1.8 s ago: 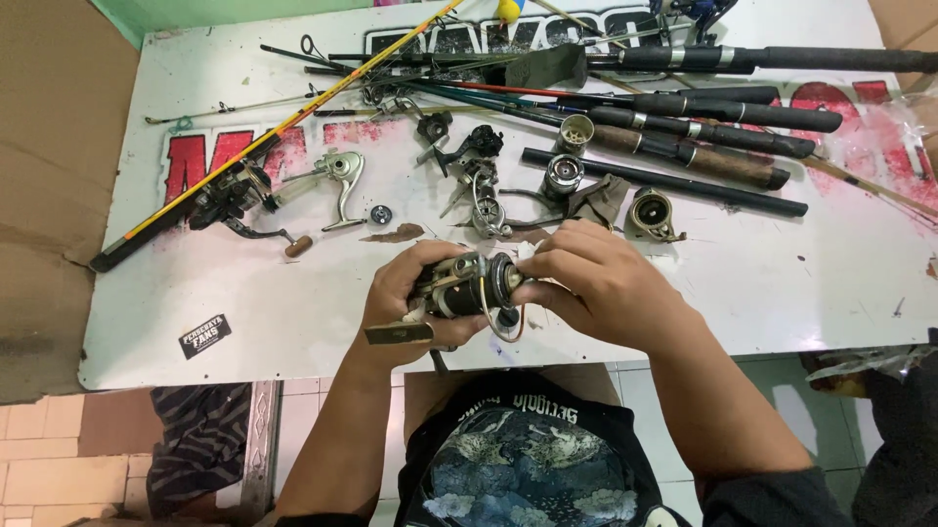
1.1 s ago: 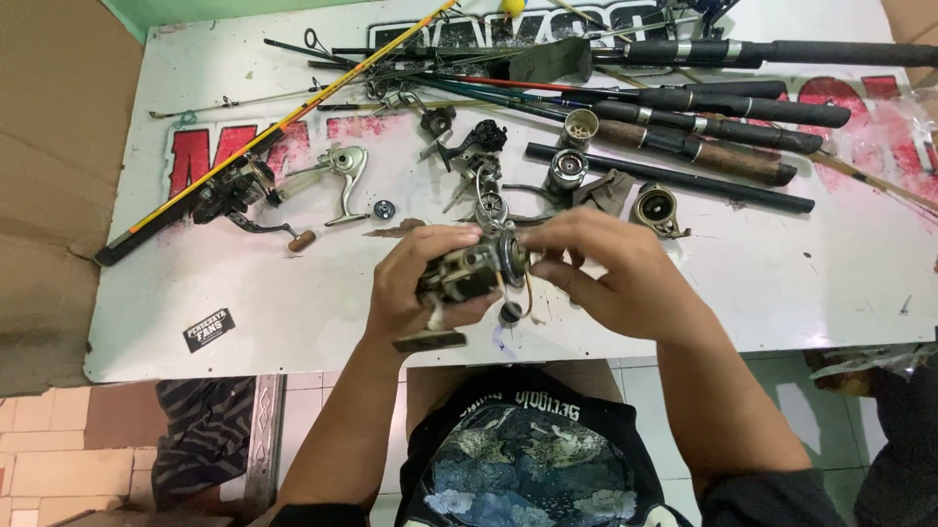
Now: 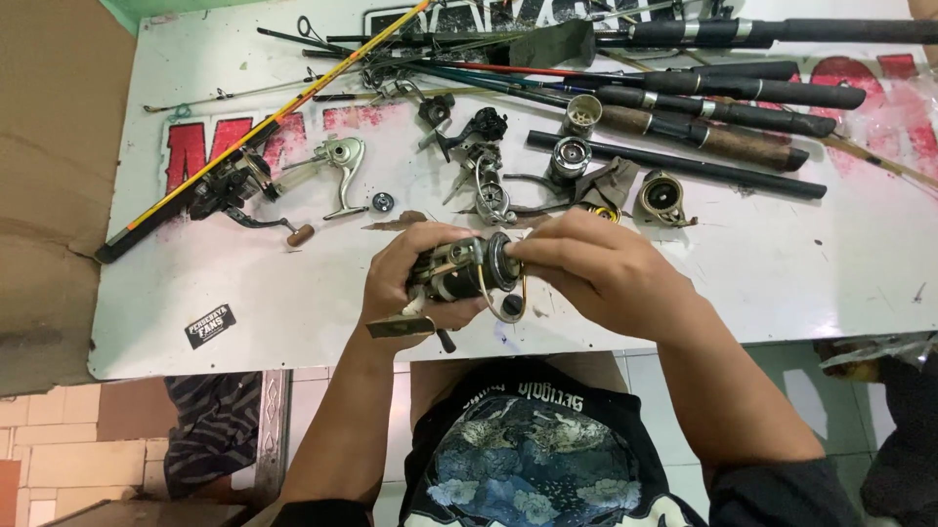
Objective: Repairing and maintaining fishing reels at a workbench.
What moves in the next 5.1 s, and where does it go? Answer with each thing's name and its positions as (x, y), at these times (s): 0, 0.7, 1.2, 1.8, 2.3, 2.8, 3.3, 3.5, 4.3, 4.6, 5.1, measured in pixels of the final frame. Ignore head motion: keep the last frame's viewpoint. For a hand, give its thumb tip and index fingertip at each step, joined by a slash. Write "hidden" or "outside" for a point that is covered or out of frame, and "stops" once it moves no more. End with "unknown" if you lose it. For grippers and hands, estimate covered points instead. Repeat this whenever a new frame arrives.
black and silver spinning reel with crank: (460, 271) (467, 272) (466, 267) (463, 269) (466, 270) (481, 270) (472, 266) (477, 266) (465, 263) stops
left hand: (488, 296)/(467, 234) (491, 301)/(468, 240) (489, 293)/(467, 237) (483, 301)/(461, 244) (483, 303)/(463, 245) (500, 290)/(481, 241) (493, 285)/(472, 237) (489, 273)/(476, 239) (487, 287)/(465, 230) stops
right hand: (529, 260)/(516, 252) (525, 265)/(537, 268) (520, 259)/(532, 267) (522, 262)/(514, 253) (522, 262)/(524, 248) (529, 254)/(535, 272) (521, 260)/(525, 254) (523, 254)/(528, 268) (522, 265)/(515, 253) (515, 260)/(519, 252) (532, 247)/(533, 238)

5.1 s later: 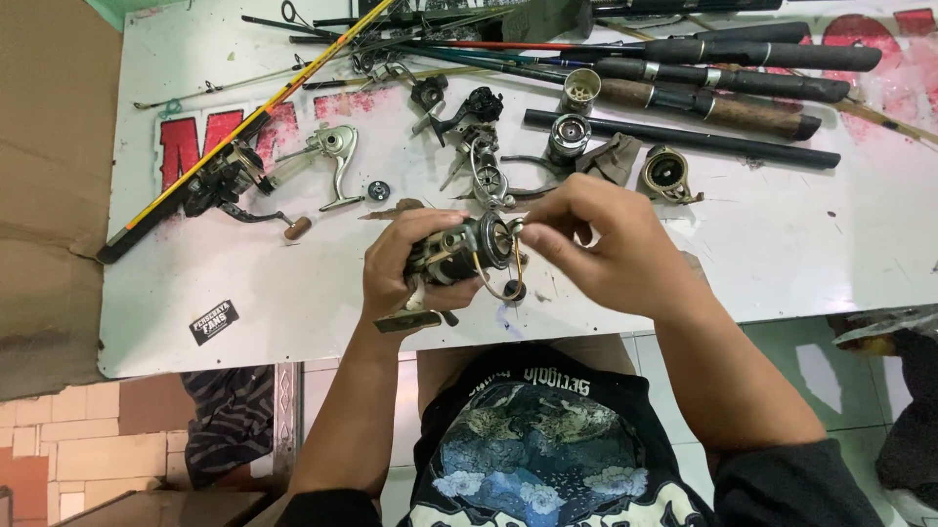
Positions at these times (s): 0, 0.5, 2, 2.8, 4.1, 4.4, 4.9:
black and silver spinning reel with crank: (460, 252) (468, 256) (367, 218) (361, 207) stops
left hand: (483, 270)/(457, 221) (489, 270)/(468, 226) (401, 227)/(363, 200) (386, 210)/(339, 191) (505, 210)/(492, 202) (509, 230)/(497, 220) (425, 263)/(423, 251)
right hand: (528, 233)/(529, 223) (521, 246)/(529, 256) (553, 195)/(555, 161) (583, 208)/(581, 188) (624, 203)/(623, 183) (586, 221)/(595, 193) (524, 219)/(521, 209)

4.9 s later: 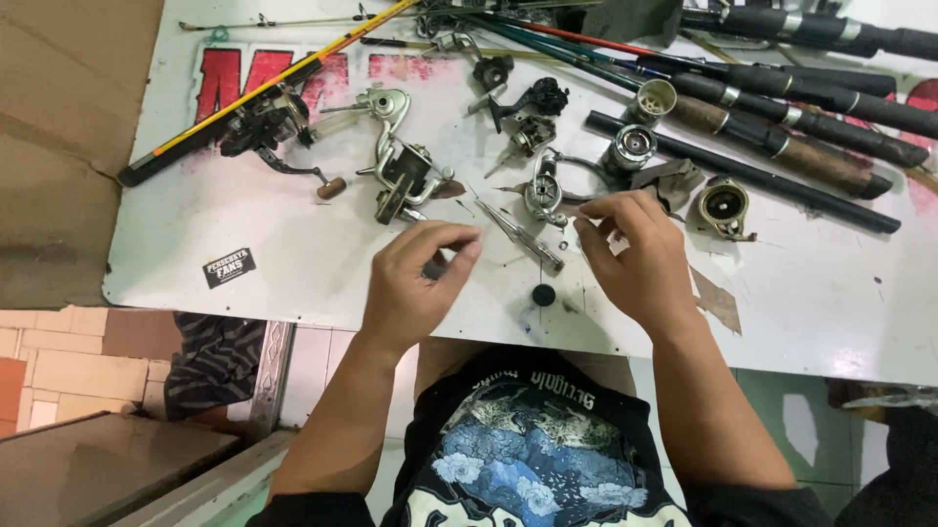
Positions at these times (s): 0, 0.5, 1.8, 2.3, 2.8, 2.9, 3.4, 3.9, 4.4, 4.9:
black and silver spinning reel with crank: (406, 177) (412, 177) (426, 181) stops
silver reel body with shaft: (388, 107) (388, 107) (399, 93) (552, 187) (565, 225) (548, 231) (494, 224) (505, 239) (502, 245) (546, 248)
silver rotor with bail wire: (544, 192) (544, 192) (544, 192) (544, 192) (544, 192) (544, 192) (544, 192) (561, 193) (612, 187) (613, 185)
left hand: (480, 249)/(480, 236) (422, 206)/(413, 166) (400, 135)/(392, 119) (503, 191)/(512, 200) (548, 234)/(514, 195) (535, 238)/(520, 201) (489, 223)/(482, 199) (504, 246)/(490, 222) (501, 240)/(494, 219) (550, 243)/(536, 220)
right hand: (581, 221)/(584, 211) (537, 220)/(543, 179) (515, 192)/(514, 182) (557, 229)/(574, 167) (548, 258)/(584, 207) (534, 258)/(569, 208) (653, 218)/(670, 194) (574, 239)/(582, 219) (645, 229)/(636, 209) (657, 222)/(640, 203)

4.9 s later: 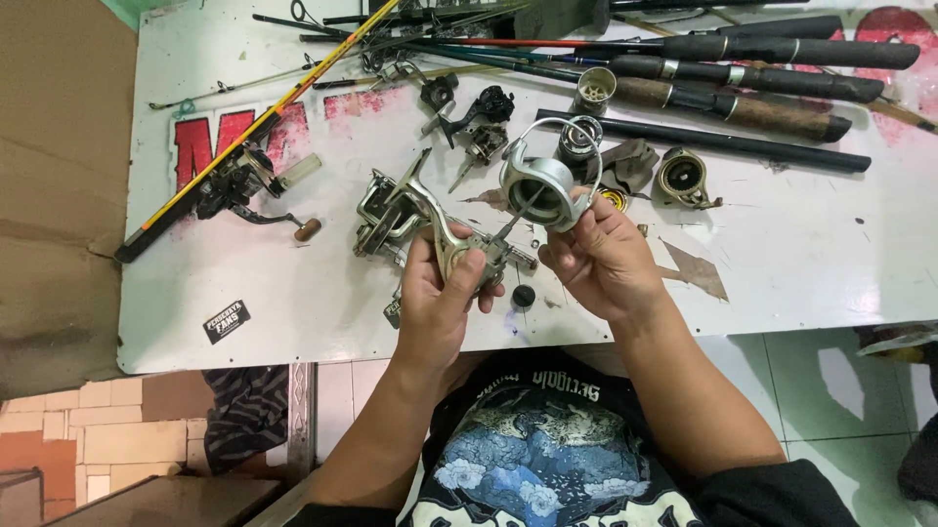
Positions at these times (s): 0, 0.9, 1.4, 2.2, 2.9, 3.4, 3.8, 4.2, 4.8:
silver reel body with shaft: (478, 259) (448, 227) (455, 220) (442, 224) (459, 250) (455, 247) (457, 220) (488, 201) (485, 199)
silver rotor with bail wire: (541, 184) (493, 241) (501, 247) (490, 248) (504, 240) stops
left hand: (476, 254)/(466, 233) (422, 228)/(456, 201) (431, 215)/(467, 212) (413, 216)/(454, 217) (509, 267)/(474, 196) (502, 271)/(467, 211) (464, 262)/(480, 202) (450, 226)/(484, 183) (446, 218)/(480, 179)
right hand: (588, 214)/(569, 198) (534, 261)/(524, 242) (488, 276)/(493, 223) (478, 275)/(494, 228) (493, 260)/(503, 219) (496, 263)/(503, 221) (496, 261)/(501, 221) (494, 257)/(494, 225) (496, 260)/(496, 227)

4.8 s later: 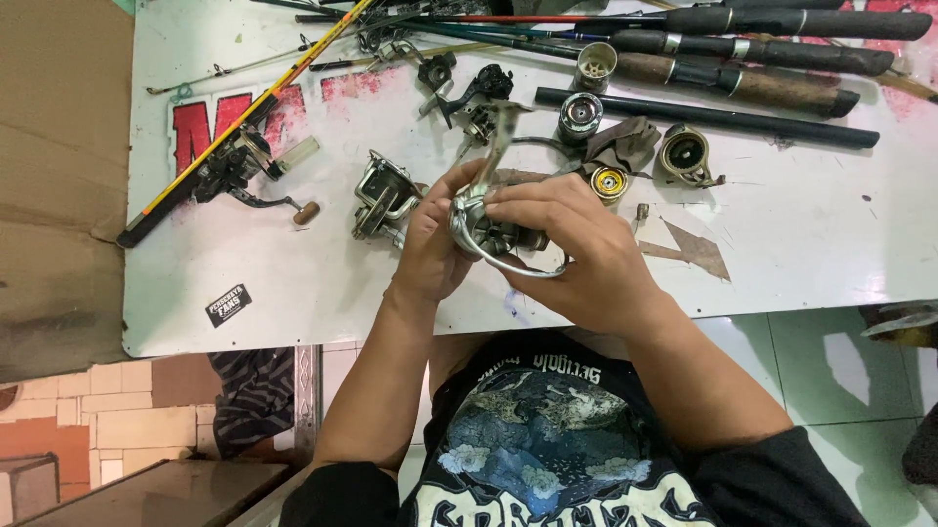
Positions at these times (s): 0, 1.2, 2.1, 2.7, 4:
silver reel body with shaft: (482, 181) (464, 218) (478, 206) (484, 216) (462, 191)
silver rotor with bail wire: (494, 227) (508, 216) (560, 176) (545, 193) (489, 229)
left hand: (443, 202)/(478, 161) (482, 236)/(473, 188) (470, 212)/(479, 180) (463, 205)/(490, 179) (436, 202)/(464, 159)
right hand: (491, 244)/(488, 210) (494, 233)/(519, 191) (546, 214)/(561, 145) (522, 242)/(543, 165) (480, 263)/(496, 204)

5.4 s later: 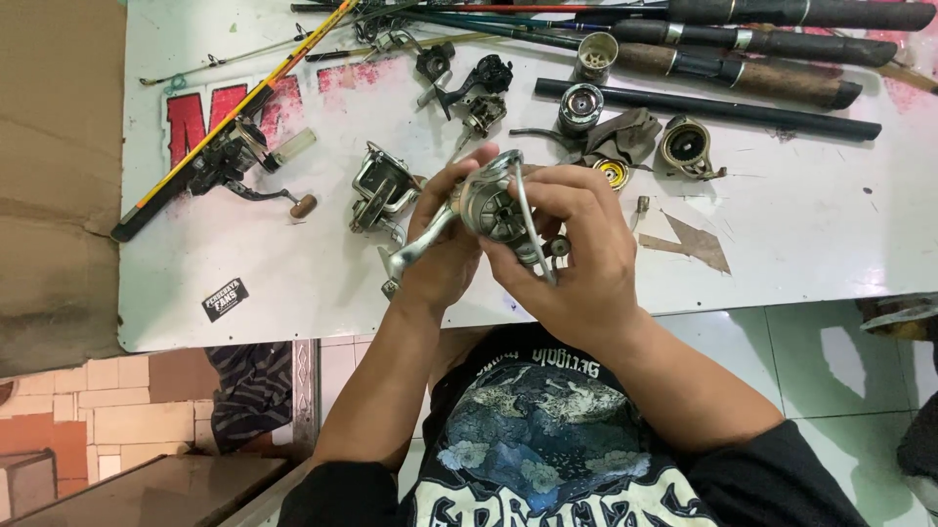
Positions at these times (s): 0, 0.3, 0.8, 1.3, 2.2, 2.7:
silver reel body with shaft: (457, 206) (458, 212) (475, 195) (476, 203) (449, 193) (448, 196)
silver rotor with bail wire: (504, 206) (500, 208) (572, 165) (568, 173) (572, 170) (560, 189)
left hand: (484, 224)/(472, 171) (485, 235)/(472, 171) (465, 219)/(474, 161) (461, 223)/(472, 165) (448, 223)/(429, 165) (429, 215)/(440, 163)
right hand: (492, 239)/(522, 190) (493, 251)/(518, 183) (565, 218)/(602, 135) (559, 227)/(594, 145) (565, 222)/(603, 138) (554, 236)/(587, 162)

